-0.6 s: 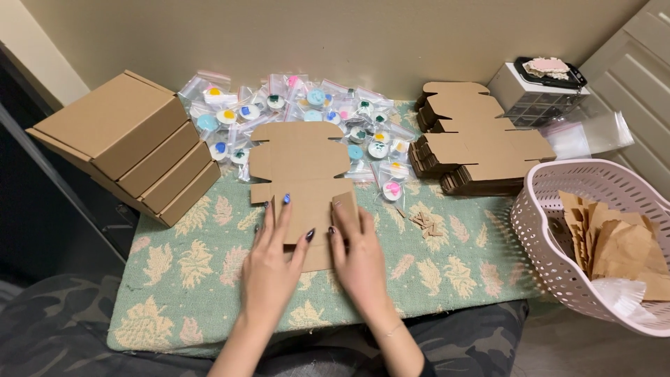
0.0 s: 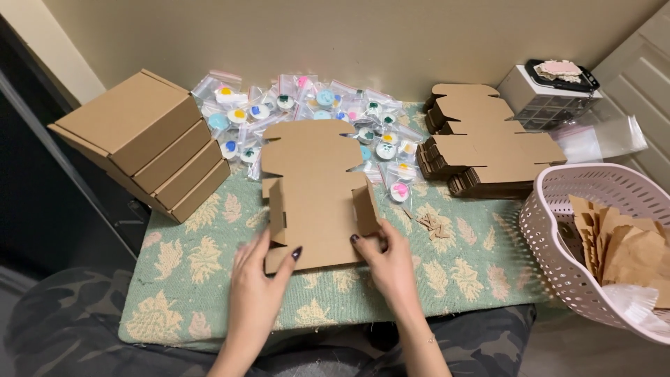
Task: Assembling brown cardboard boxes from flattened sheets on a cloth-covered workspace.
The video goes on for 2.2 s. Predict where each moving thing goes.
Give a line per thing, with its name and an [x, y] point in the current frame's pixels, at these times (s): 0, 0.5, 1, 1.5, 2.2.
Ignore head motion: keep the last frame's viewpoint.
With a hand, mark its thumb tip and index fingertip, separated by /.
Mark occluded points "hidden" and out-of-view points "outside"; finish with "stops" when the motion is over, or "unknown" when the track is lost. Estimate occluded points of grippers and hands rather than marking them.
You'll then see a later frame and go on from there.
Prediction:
left hand: [303, 254]/[283, 238] [299, 251]/[267, 209] [291, 289]/[273, 227] [291, 267]/[251, 221] [279, 265]/[259, 252]
right hand: [356, 241]/[368, 223] [346, 242]/[377, 209] [351, 270]/[345, 246] [346, 261]/[346, 252] [355, 269]/[355, 261]

